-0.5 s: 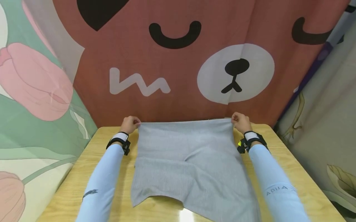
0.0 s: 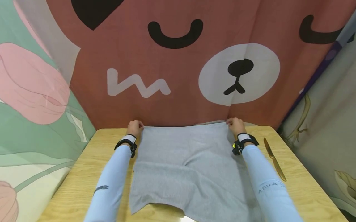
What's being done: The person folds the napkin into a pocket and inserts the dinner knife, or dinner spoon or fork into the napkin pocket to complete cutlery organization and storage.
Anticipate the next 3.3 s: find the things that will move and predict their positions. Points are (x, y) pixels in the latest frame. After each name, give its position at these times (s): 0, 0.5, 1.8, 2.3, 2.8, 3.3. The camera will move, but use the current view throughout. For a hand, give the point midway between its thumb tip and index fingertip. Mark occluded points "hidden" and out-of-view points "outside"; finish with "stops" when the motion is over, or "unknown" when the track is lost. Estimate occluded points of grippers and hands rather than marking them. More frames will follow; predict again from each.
left hand: (144, 127) (150, 132) (136, 176) (143, 205) (140, 202) (139, 197)
right hand: (230, 125) (227, 130) (246, 189) outside outside outside

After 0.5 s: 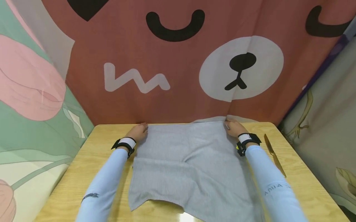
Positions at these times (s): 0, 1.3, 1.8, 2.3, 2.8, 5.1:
grey-blue cloth napkin: (190, 163) (192, 164) (192, 163) (192, 164) (191, 165) (191, 178)
left hand: (149, 129) (135, 174) (143, 203) (139, 200) (138, 195) outside
right hand: (227, 126) (247, 187) outside outside outside outside

